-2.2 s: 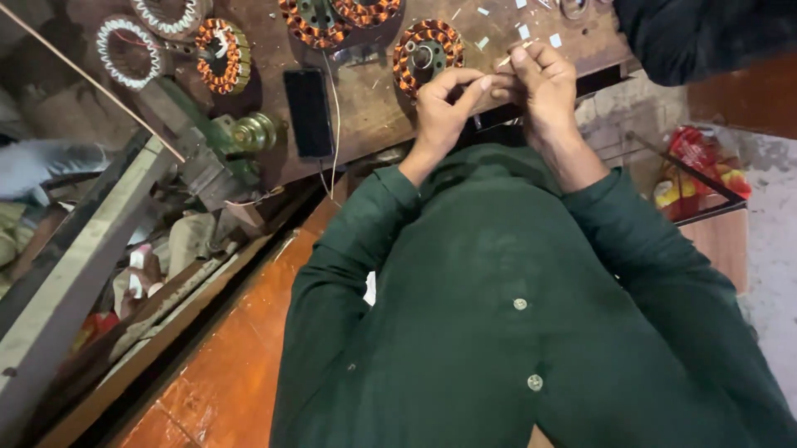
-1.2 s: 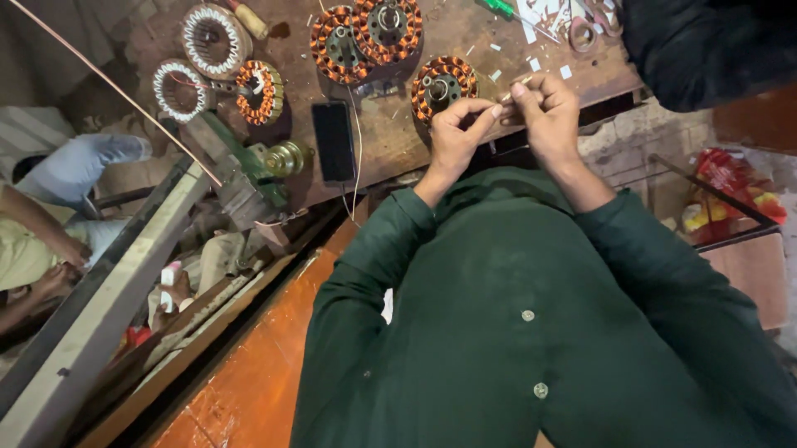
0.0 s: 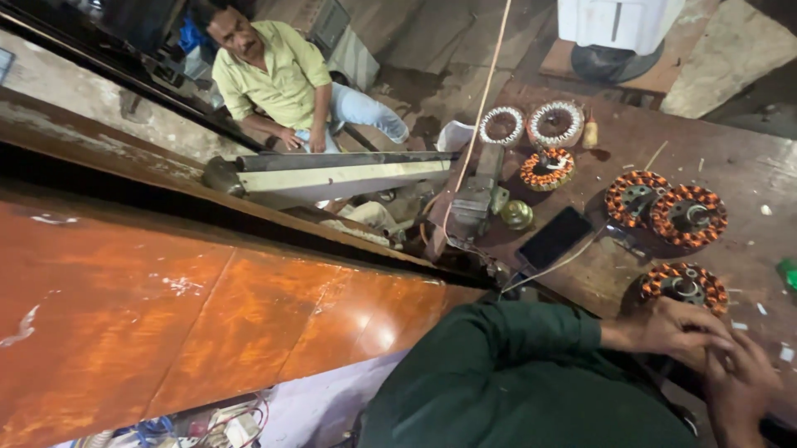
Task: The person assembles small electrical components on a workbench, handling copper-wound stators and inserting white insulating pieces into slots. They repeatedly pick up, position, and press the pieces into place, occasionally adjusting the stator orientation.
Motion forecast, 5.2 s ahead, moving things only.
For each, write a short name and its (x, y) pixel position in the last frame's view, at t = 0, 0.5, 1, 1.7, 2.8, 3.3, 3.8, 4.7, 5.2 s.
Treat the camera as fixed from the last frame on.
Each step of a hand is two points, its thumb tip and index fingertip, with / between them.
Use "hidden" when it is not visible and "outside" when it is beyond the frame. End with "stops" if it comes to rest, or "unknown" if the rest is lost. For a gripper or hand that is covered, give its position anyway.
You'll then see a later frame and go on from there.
copper-wound stator with shaft: (684, 291) (684, 291) (684, 291) (680, 304) stops
thin pale stick: hidden (729, 353) (721, 331) (758, 374) (794, 368) (776, 366) (747, 361) hidden hidden
left hand: (732, 351)/(741, 342) (658, 309)/(660, 311) (651, 328)/(648, 326) (706, 333)/(702, 320) (731, 354)/(728, 348) (744, 361)/(742, 355) (735, 363)/(740, 346) (715, 354)/(718, 349) (618, 348)/(628, 327)
right hand: (710, 343)/(717, 339) (725, 358)/(736, 351) (719, 334)/(729, 334) (750, 372)/(756, 374) (789, 372)/(792, 372) (789, 368)/(780, 366) (765, 362)/(758, 359) (694, 351)/(707, 335) outside

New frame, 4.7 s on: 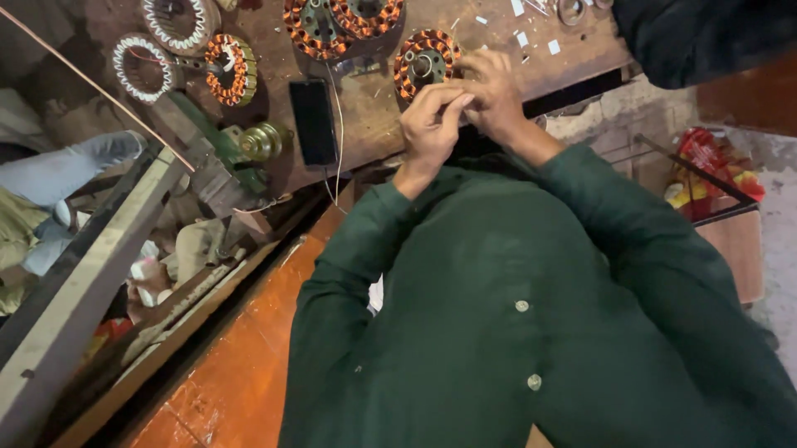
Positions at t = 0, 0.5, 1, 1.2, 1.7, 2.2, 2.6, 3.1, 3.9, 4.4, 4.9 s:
long white insulation strip: hidden hidden (515, 14) (510, 76) (496, 34) stops
left hand: (464, 97)/(461, 91) (413, 165)/(401, 143) (498, 132)/(491, 113) (520, 79)/(515, 57) (533, 44)/(501, 11) (537, 37)/(534, 36) (484, 98)/(464, 92) (429, 88)/(424, 78) (438, 57)/(427, 52) (423, 102)/(433, 104) (440, 114)/(450, 119)
right hand: (459, 99)/(453, 80) (533, 8)/outside (542, 13)/(541, 10) (532, 48)/(531, 52) outside (556, 50)/(543, 19) (522, 79)/(522, 67) (454, 87)/(451, 75) (481, 90)/(482, 82) (469, 80)/(467, 72) (470, 104)/(463, 90)

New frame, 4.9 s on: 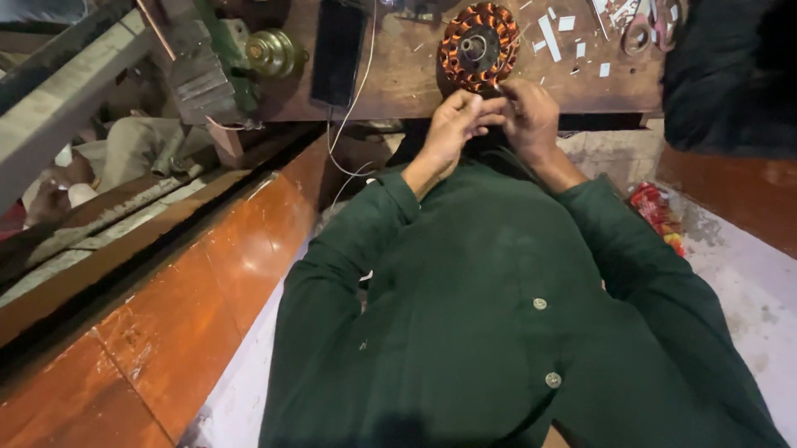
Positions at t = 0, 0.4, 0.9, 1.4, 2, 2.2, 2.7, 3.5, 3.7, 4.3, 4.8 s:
small white insulation piece: hidden hidden hidden hidden (620, 15) (607, 32) (534, 107) (492, 53) (495, 61) (503, 61) hidden
left hand: (474, 98)/(481, 107) (467, 75)/(468, 73) (478, 62)/(482, 56) (463, 54)/(467, 53) (491, 111)/(491, 108) (536, 95)/(532, 89) (529, 103)/(526, 100) (490, 54)/(489, 60) (493, 60)/(495, 62) (465, 66)/(461, 58) (471, 58)/(473, 56)
right hand: (506, 99)/(506, 84) (510, 72)/(513, 69) (508, 88)/(513, 65) outside (629, 7)/(624, 4) (612, 32)/(609, 21) (534, 117)/(543, 94) (499, 68)/(499, 54) (506, 67)/(508, 56) (509, 63)/(512, 56) (502, 78)/(506, 59)

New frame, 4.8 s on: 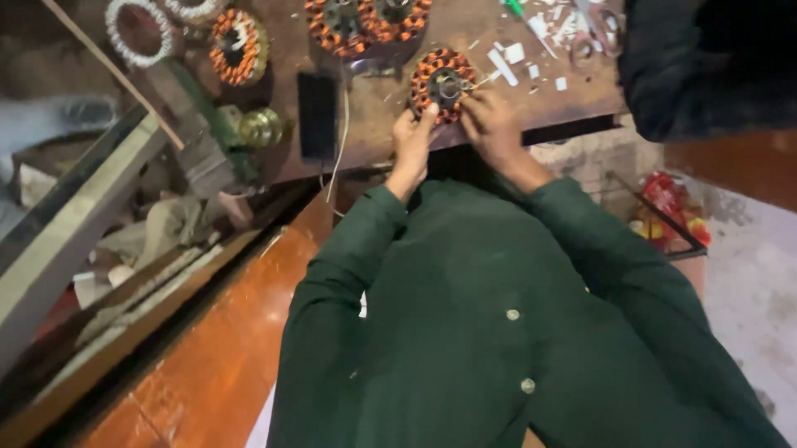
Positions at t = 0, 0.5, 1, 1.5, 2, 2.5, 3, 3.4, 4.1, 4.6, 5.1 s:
copper-wound stator with shaft: (443, 85) (431, 78) (437, 86) (437, 86) (437, 86) (437, 86) (433, 83) (428, 88) (426, 90) (435, 89) (434, 86)
small white insulation piece: hidden hidden outside (547, 57) (536, 73) (529, 81) (520, 119) (460, 121) (451, 112) hidden hidden
left hand: (433, 102)/(436, 99) (418, 92)/(427, 93) (435, 133)/(437, 133) (545, 64)/(544, 57) (545, 71)/(540, 72) (525, 82)/(528, 80) (463, 106)/(447, 91) (436, 123)/(436, 122) (407, 110)/(397, 99) (417, 109)/(407, 97) (414, 101)/(404, 90)
right hand: (465, 113)/(464, 97) (543, 21)/(547, 4) outside (558, 55)/(555, 55) (540, 79)/(537, 62) (529, 96)/(540, 74) (521, 118)/(526, 114) (468, 128)/(464, 117) (455, 114)/(460, 109) (464, 118)/(464, 105) (518, 98)/(517, 77)

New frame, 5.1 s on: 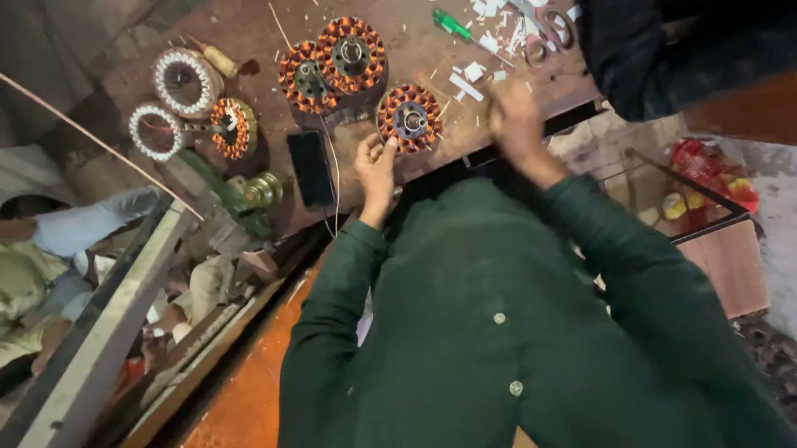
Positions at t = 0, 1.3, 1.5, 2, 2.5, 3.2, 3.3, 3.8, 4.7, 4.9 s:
small white insulation piece: hidden (467, 164) (474, 156) (477, 126) (439, 128) (438, 119) (438, 118) hidden hidden hidden
left hand: (393, 136)/(383, 128) (461, 161)/(458, 147) (469, 155)/(456, 133) (437, 144)/(431, 136) (463, 151)/(460, 142) (401, 130)/(399, 120) (401, 130)/(399, 120) (405, 133)/(406, 126) (400, 129)/(400, 122) (400, 141)/(391, 130)
right hand: (489, 111)/(483, 93) (470, 174)/(459, 150) (482, 161)/(475, 148) (481, 125)/(480, 119) (449, 132)/(444, 121) (443, 122)/(444, 115) (443, 124)/(444, 116) (448, 135)/(438, 116) (451, 150)/(438, 111) (435, 145)/(431, 127)

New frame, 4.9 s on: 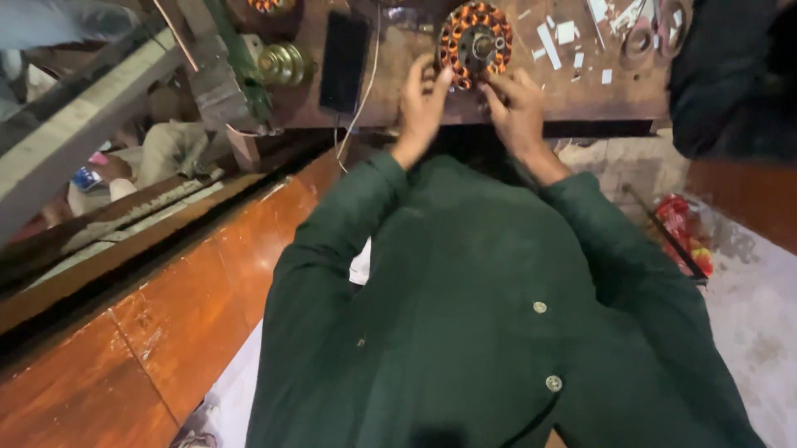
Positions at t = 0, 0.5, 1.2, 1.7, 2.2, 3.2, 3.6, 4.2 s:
copper-wound stator with shaft: (476, 45) (472, 36) (472, 36) (471, 31) outside hidden hidden hidden
pale green booklet: hidden hidden hidden hidden hidden (521, 140) (523, 137) (595, 137)
left hand: (452, 73)/(446, 57) (493, 73)/(500, 70) (488, 85)/(492, 65) outside outside (415, 260)/(414, 253) (430, 264)/(428, 257) (432, 249)/(429, 243)
right hand: (484, 94)/(489, 72) (502, 80)/(505, 70) (492, 78)/(492, 73) (497, 24)/outside outside (545, 213)/(555, 201) (493, 164)/(498, 126) (616, 143)/(632, 120)

